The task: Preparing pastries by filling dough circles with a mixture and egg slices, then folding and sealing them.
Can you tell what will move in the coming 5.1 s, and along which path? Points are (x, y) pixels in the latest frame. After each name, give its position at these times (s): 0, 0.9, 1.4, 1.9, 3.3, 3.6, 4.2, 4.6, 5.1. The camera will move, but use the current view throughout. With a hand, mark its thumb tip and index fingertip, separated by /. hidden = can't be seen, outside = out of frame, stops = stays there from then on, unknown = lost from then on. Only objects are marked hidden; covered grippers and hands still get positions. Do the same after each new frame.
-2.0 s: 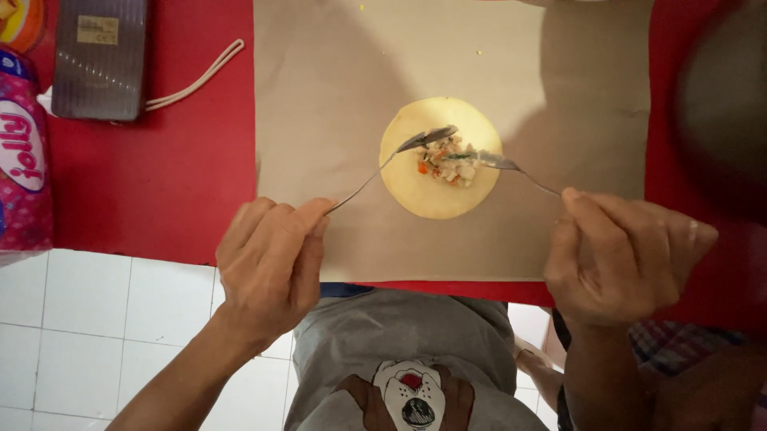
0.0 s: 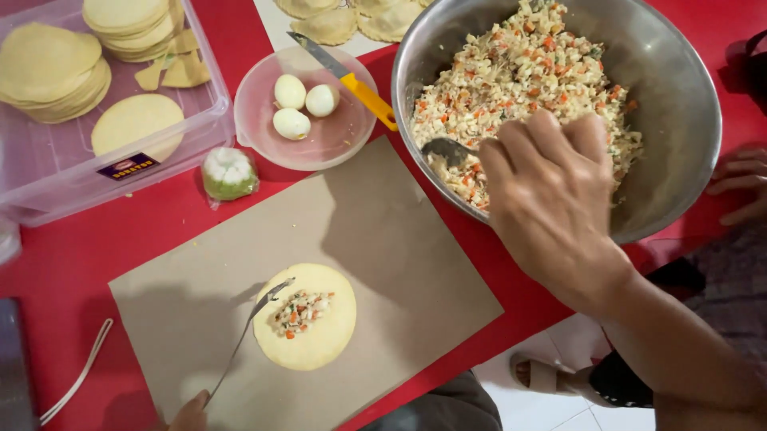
small metal spoon: (248, 323) (232, 373) (249, 370) (251, 367) (257, 364) (257, 362) (256, 368) (248, 375) (245, 375)
large metal spoon: (472, 153) (460, 216) (334, 288) (348, 274) (353, 269) (350, 272) stops
left hand: (208, 407)/(209, 380) outside outside/(228, 417) outside/(223, 428) outside (209, 430)/(225, 421) outside/(236, 424) outside outside
right hand: (501, 134)/(498, 154) (525, 213)/(514, 207) (362, 269)/(368, 280) (382, 257)/(374, 264) (384, 261)/(374, 260) (378, 259)/(370, 262) (380, 257)/(373, 264) (379, 261)/(371, 266) (383, 268)/(373, 268)

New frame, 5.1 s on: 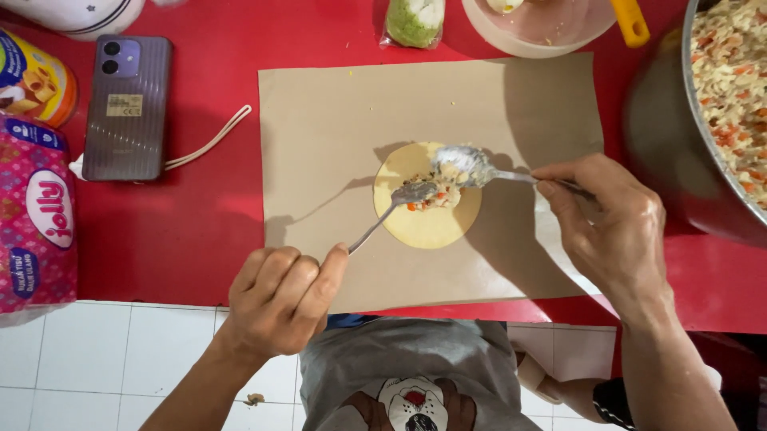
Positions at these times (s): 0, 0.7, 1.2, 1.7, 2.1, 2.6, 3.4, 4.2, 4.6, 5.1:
small metal spoon: (388, 212) (728, 115) (697, 79) (467, 167) (403, 183) (407, 202) (398, 190) (381, 186) (427, 161) (736, 149)
large metal spoon: (503, 175) outside outside (580, 168) (494, 180) (500, 176) (497, 198) (511, 199) (708, 169) outside
left hand: (309, 264)/(341, 254) (656, 108)/(708, 103) (665, 45)/(687, 42) (404, 180)/(415, 183) (339, 206)/(343, 212) (346, 227)/(355, 227) (313, 215)/(339, 209) (297, 213)/(319, 209) (347, 186)/(360, 174) outside
right hand: (549, 183)/(540, 178) outside outside (649, 176)/(632, 182) (534, 177)/(529, 184) (542, 177)/(540, 184) (549, 211)/(537, 223) (567, 213)/(555, 223) outside unknown

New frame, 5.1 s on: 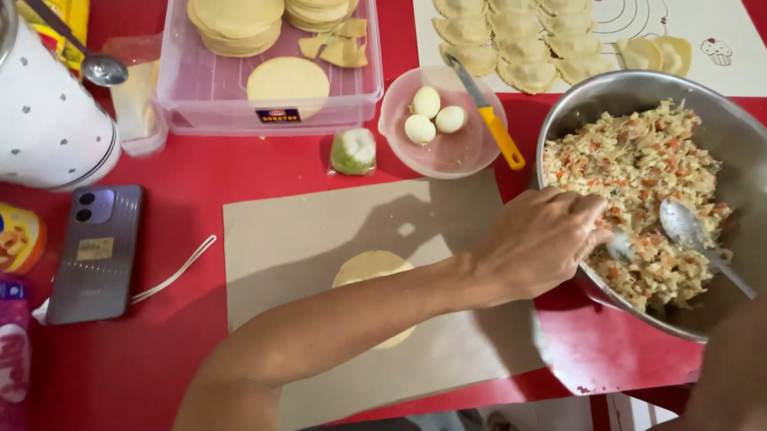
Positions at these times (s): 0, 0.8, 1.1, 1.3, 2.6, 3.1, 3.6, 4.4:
knife with yellow handle: (484, 108) (483, 95) (494, 103) (507, 91) (455, 163) (452, 167) (452, 170) (455, 173)
peeled boiled egg: (451, 119) (462, 113) (466, 111) (468, 110) (423, 112) (423, 114) stops
left hand: (607, 231)/(597, 215) (432, 135)/(451, 112) (445, 130)/(460, 115) (452, 127)/(456, 107) (424, 106)/(425, 96) (423, 109)/(426, 97) (424, 113)/(426, 93) (431, 114)/(434, 90)

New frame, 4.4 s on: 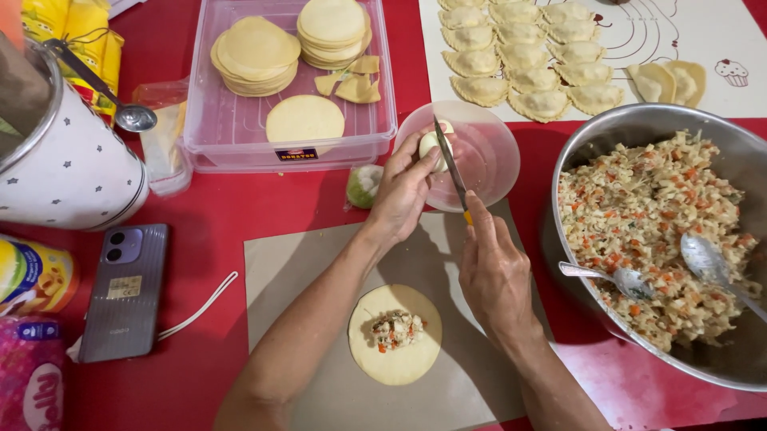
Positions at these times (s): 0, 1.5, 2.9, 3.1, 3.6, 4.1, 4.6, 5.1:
knife with yellow handle: (465, 206) (455, 197) (451, 198) (458, 186) (451, 194) (450, 196) (452, 204) (475, 201)
left hand: (441, 146)/(443, 123) (440, 147)/(441, 126) (435, 150)/(436, 130) (439, 134)/(443, 117) (426, 132)/(439, 128) (422, 134)/(438, 126) (444, 144)/(438, 124) (446, 142)/(443, 128)
right hand: (476, 229)/(468, 198) (467, 235)/(454, 197) (464, 233)/(452, 197) (472, 230)/(461, 194) (466, 235)/(454, 197) (465, 236)/(452, 199) (464, 233)/(453, 197) (483, 221)/(481, 188)

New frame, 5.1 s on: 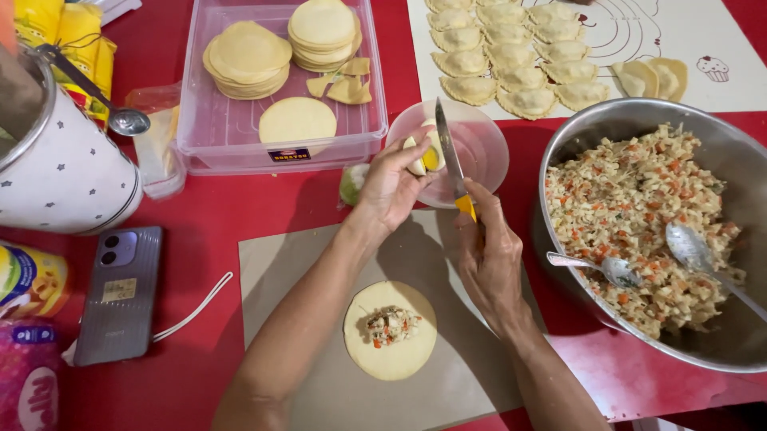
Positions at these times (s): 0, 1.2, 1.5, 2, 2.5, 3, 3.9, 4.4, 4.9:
knife with yellow handle: (461, 195) (465, 190) (438, 206) (444, 204) (457, 199) (445, 206) (447, 207) (441, 207) (440, 207)
peeled boiled egg: (419, 154) (416, 155) (401, 159) (406, 158) (405, 153) (414, 161) stops
left hand: (432, 138)/(430, 126) (413, 131)/(430, 124) (375, 119)/(417, 129) (390, 130)/(411, 132) (418, 153)/(417, 125) (401, 141)/(415, 132) (409, 143)/(424, 129) (403, 145)/(424, 130) (402, 143)/(424, 128)
right hand: (470, 214)/(466, 182) (467, 212)/(470, 179) (448, 231)/(440, 200) (455, 227)/(449, 195) (462, 219)/(460, 185) (452, 231)/(447, 197) (457, 232)/(449, 199) (452, 235)/(442, 202) (451, 237)/(441, 202)

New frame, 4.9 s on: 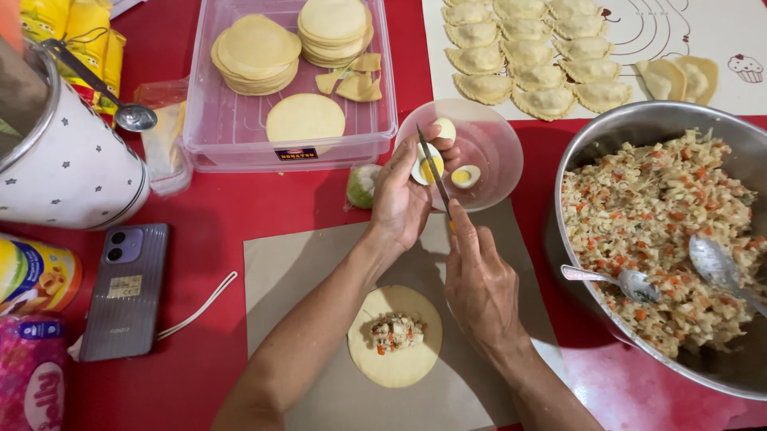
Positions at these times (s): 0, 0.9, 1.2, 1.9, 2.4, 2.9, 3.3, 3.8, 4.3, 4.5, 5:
knife with yellow handle: (449, 211) (447, 208) (447, 207) (445, 206) (443, 207) (443, 206) (443, 207) (471, 204) (496, 202) stops
left hand: (412, 143)/(435, 128) (412, 143)/(434, 128) (415, 143)/(433, 128) (415, 144)/(431, 129) (406, 143)/(430, 128) (408, 145)/(430, 129) (414, 146)/(431, 130) (427, 147)/(440, 134) (502, 139)/(498, 137) (495, 137)/(496, 141) (486, 146)/(492, 141)
right hand: (460, 242)/(451, 206) (459, 242)/(448, 206) (457, 242)/(449, 205) (458, 242)/(446, 206) (457, 242)/(445, 207) (457, 242)/(444, 207) (460, 244)/(444, 209) (477, 228)/(479, 193) (503, 223)/(511, 185) (504, 221)/(513, 182) (498, 219)/(505, 182)

